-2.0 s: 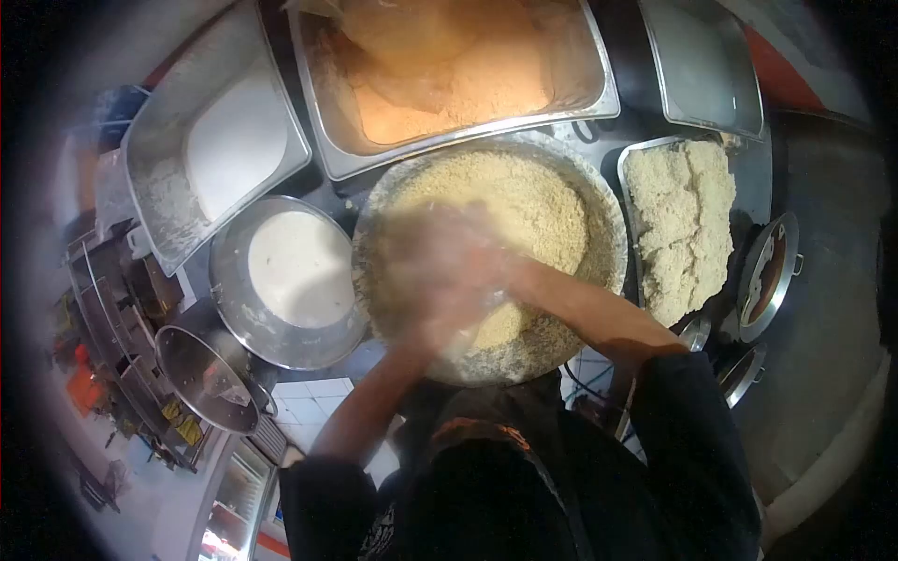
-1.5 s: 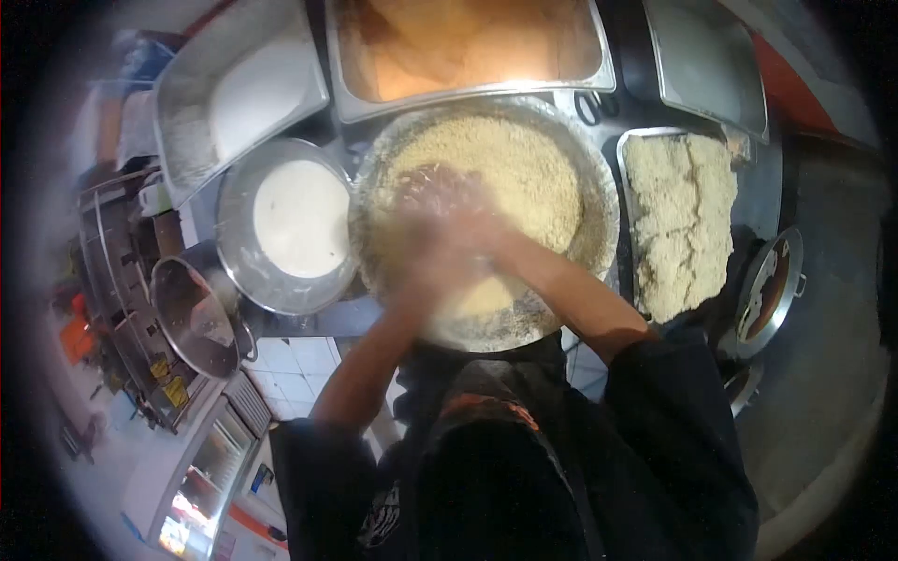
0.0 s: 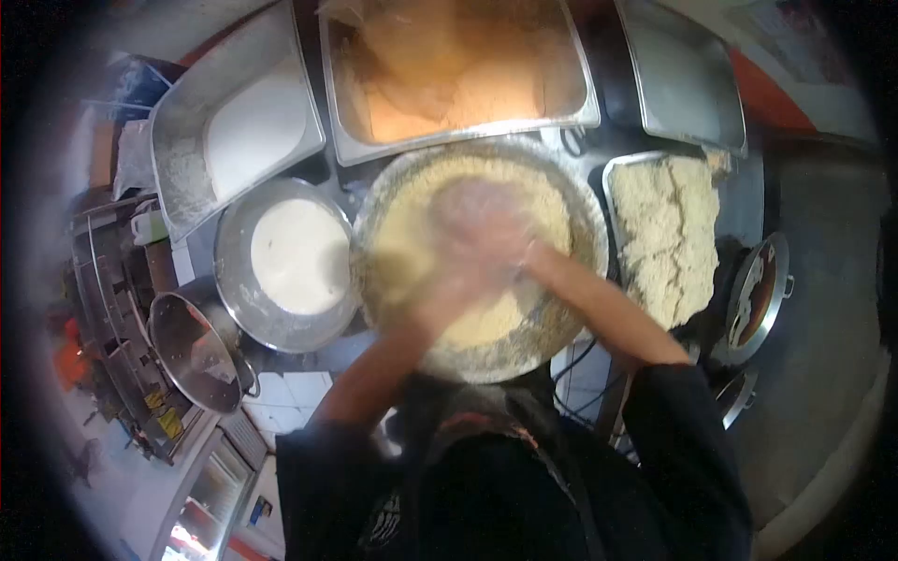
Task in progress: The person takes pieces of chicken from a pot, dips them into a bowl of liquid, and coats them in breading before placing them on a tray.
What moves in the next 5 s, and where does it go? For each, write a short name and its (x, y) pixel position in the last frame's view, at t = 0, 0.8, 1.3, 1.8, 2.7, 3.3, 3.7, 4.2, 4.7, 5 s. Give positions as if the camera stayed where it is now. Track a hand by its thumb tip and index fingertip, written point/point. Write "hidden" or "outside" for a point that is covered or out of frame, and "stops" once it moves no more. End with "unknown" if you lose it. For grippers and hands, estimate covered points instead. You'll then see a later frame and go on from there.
breaded chicken piece: hidden hidden hidden hidden (500, 294) (677, 309) (670, 301) (670, 322) hidden hidden
left hand: (503, 265)/(497, 229) (478, 283)/(469, 247) (462, 299)/(460, 271) (464, 302)/(415, 254) (442, 300)/(384, 257) (440, 295)/(389, 257) (450, 301)/(392, 262) (431, 310)/(392, 277) (191, 366)/(188, 350) (227, 345)/(230, 338)
right hand: (440, 243)/(426, 204) (412, 263)/(400, 230) (403, 273)/(395, 242) (531, 231)/(536, 218) (498, 285)/(515, 249) (703, 316)/(716, 302) (690, 317)/(695, 303) (675, 322)/(677, 293) (460, 331)/(457, 300) (401, 340)/(398, 310)

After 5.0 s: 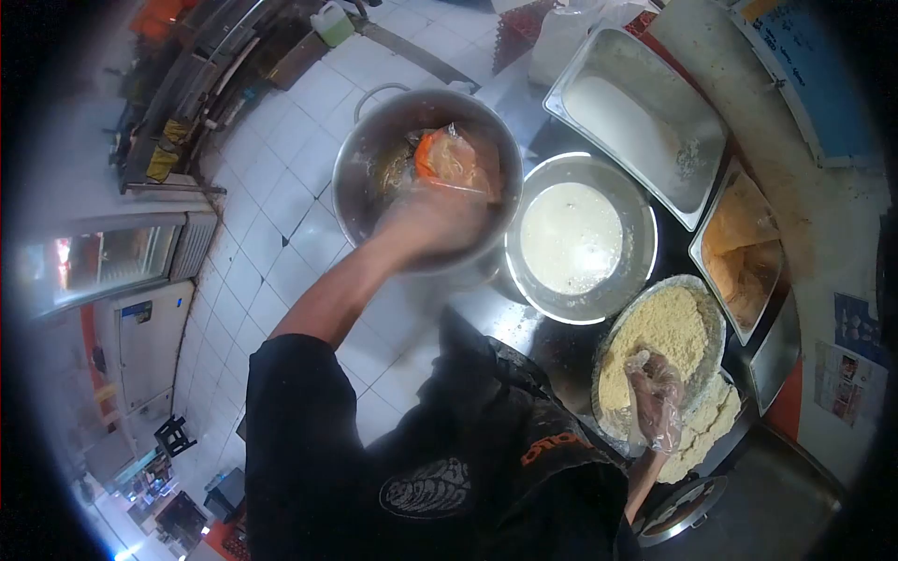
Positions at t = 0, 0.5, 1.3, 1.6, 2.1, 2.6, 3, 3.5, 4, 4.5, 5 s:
chicken fillet: hidden hidden (524, 426) (573, 519) (644, 365) (653, 362) (630, 340) (615, 352) (608, 342) (628, 271) (589, 262)
left hand: (462, 215)/(456, 210) (469, 213)/(457, 219) (468, 483)/(524, 404) outside/(508, 541) (645, 393)/(644, 362) (639, 357)/(642, 330) (623, 344)/(620, 325) (611, 358)/(614, 335) (595, 342)/(595, 319) (535, 296)/(526, 278) (532, 300)/(526, 285)
right hand: (636, 368)/(642, 349) (623, 358)/(633, 342) (623, 361)/(632, 345) (632, 375)/(641, 359) (654, 398)/(653, 378) (677, 384)/(674, 369) (643, 363)/(635, 337) (640, 377)/(629, 348) (637, 358)/(634, 346) (631, 279)/(629, 264) (609, 249)/(607, 250)

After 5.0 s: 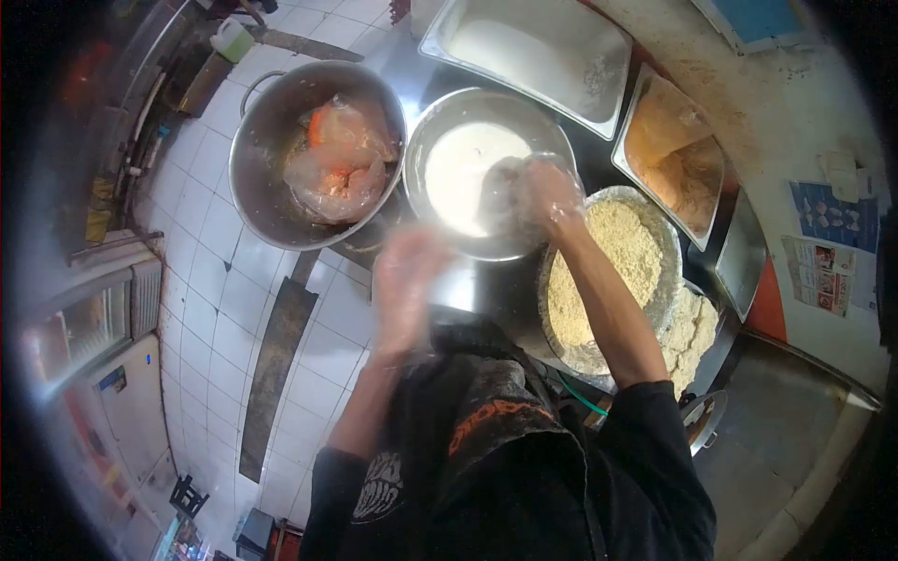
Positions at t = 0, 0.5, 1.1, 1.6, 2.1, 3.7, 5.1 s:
chicken fillet: (507, 196) (533, 174) (521, 191) (550, 203) (522, 205) hidden hidden
left hand: (441, 241)/(433, 229) (453, 247)/(445, 233) (584, 326)/(582, 291) (617, 284)/(637, 248) (558, 332)/(560, 323) (563, 298)/(581, 280) (612, 313)/(621, 289)
right hand: (524, 179)/(523, 180) (548, 158)/(552, 153) (532, 167)/(523, 165) (568, 220)/(557, 214) (529, 193)/(521, 193) (589, 306)/(580, 306) (602, 265)/(603, 239)

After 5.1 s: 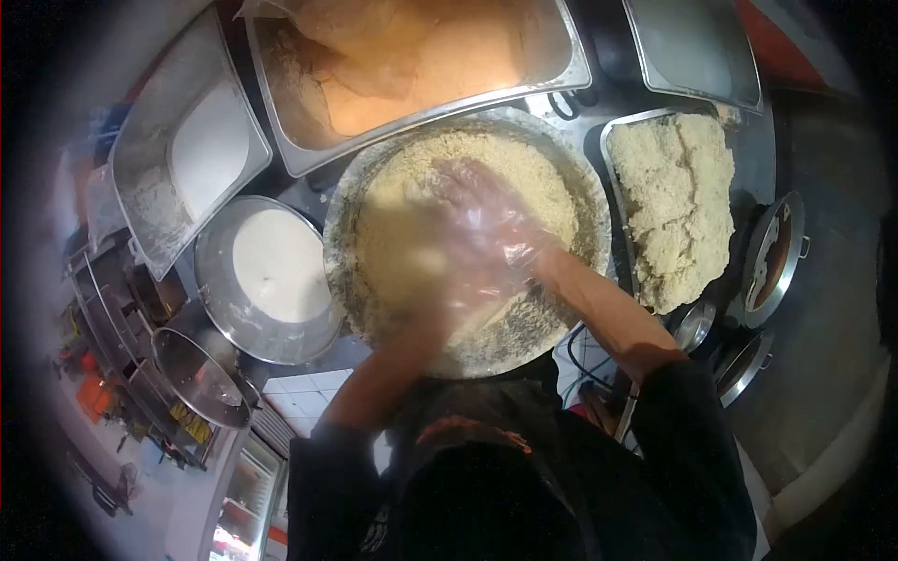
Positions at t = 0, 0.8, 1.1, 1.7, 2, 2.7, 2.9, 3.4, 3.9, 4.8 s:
left hand: (516, 269)/(512, 226) (427, 222)/(390, 189) (484, 255)/(488, 222) (470, 266)/(476, 233) (470, 267)/(474, 233) (492, 248)/(498, 215) (498, 255)/(505, 223) (468, 315)/(462, 269) (462, 319)/(460, 276) (439, 311)/(428, 273)
right hand: (451, 233)/(428, 201) (491, 192)/(480, 167) (461, 192)/(465, 178) (418, 242)/(394, 201) (403, 258)/(387, 218) (439, 235)/(423, 194) (431, 223)/(428, 178) (521, 237)/(545, 215) (520, 268)/(522, 262) (556, 291)/(549, 243)

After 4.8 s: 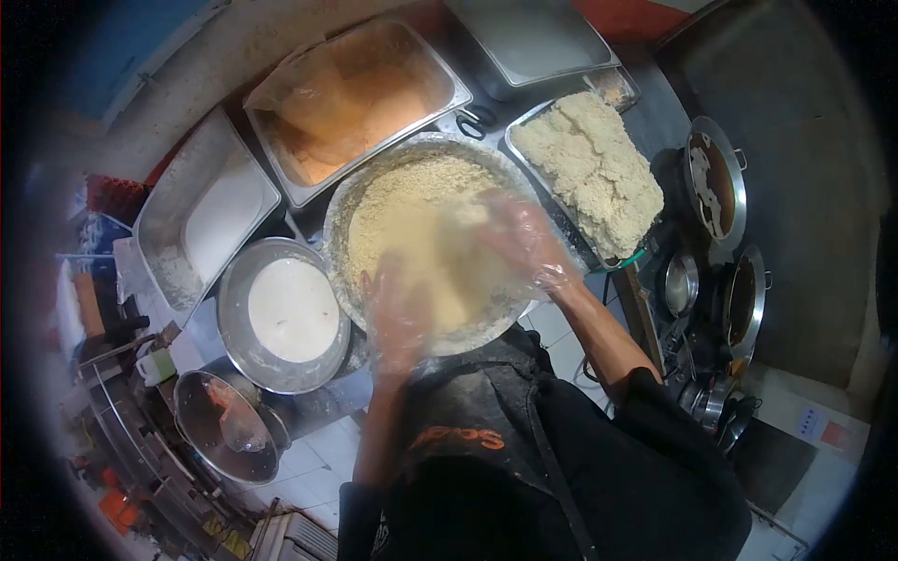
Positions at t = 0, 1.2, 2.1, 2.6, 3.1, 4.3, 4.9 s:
chicken fillet: (464, 236) (612, 196) hidden hidden hidden hidden hidden
chicken fillet: hidden hidden hidden hidden hidden (246, 407) (273, 368)
left hand: (422, 285)/(404, 251) (408, 272)/(384, 249) (222, 429)/(211, 423) (258, 420)/(261, 424) (264, 404)/(262, 402) (223, 420)/(225, 403) (255, 366)/(247, 352)
right hand: (490, 214)/(481, 202) (640, 177)/(637, 166) (554, 186)/(550, 164) (475, 231)/(474, 199) (480, 236)/(481, 207) (276, 395)/(240, 376) (278, 349)/(280, 341)

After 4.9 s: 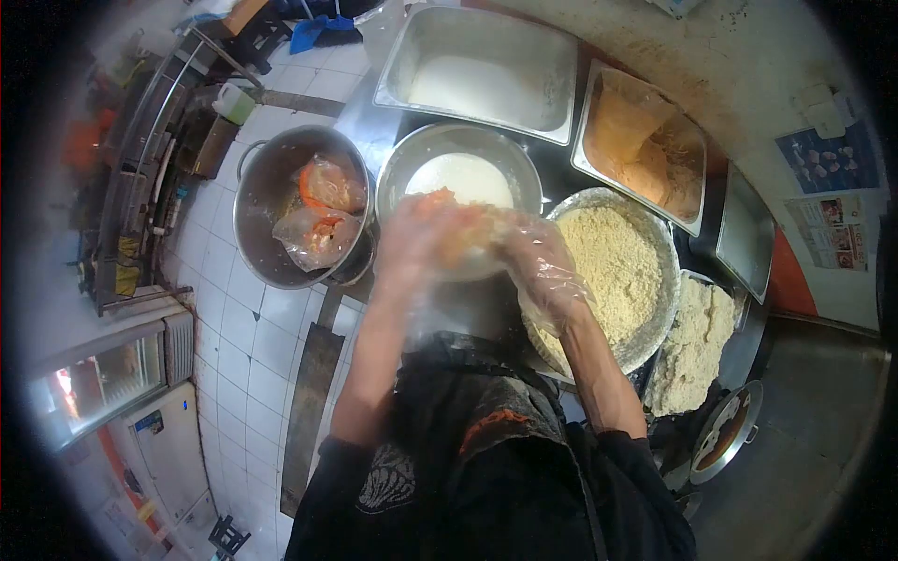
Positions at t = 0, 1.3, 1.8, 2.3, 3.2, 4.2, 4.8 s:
chicken fillet: (457, 227) (502, 278) (579, 521) (523, 281) (504, 272) (480, 202) (453, 185)
left hand: (451, 209)/(443, 191) (497, 290)/(482, 245) outside (524, 301)/(517, 245) (401, 219)/(419, 240) (375, 260)/(395, 266) (399, 265)/(417, 269)
right hand: (497, 226)/(486, 220) (534, 278)/(537, 244) (579, 348)/(582, 317) (568, 293)/(565, 270) (522, 235)/(508, 241) (493, 179)/(499, 176) (465, 182)/(476, 174)

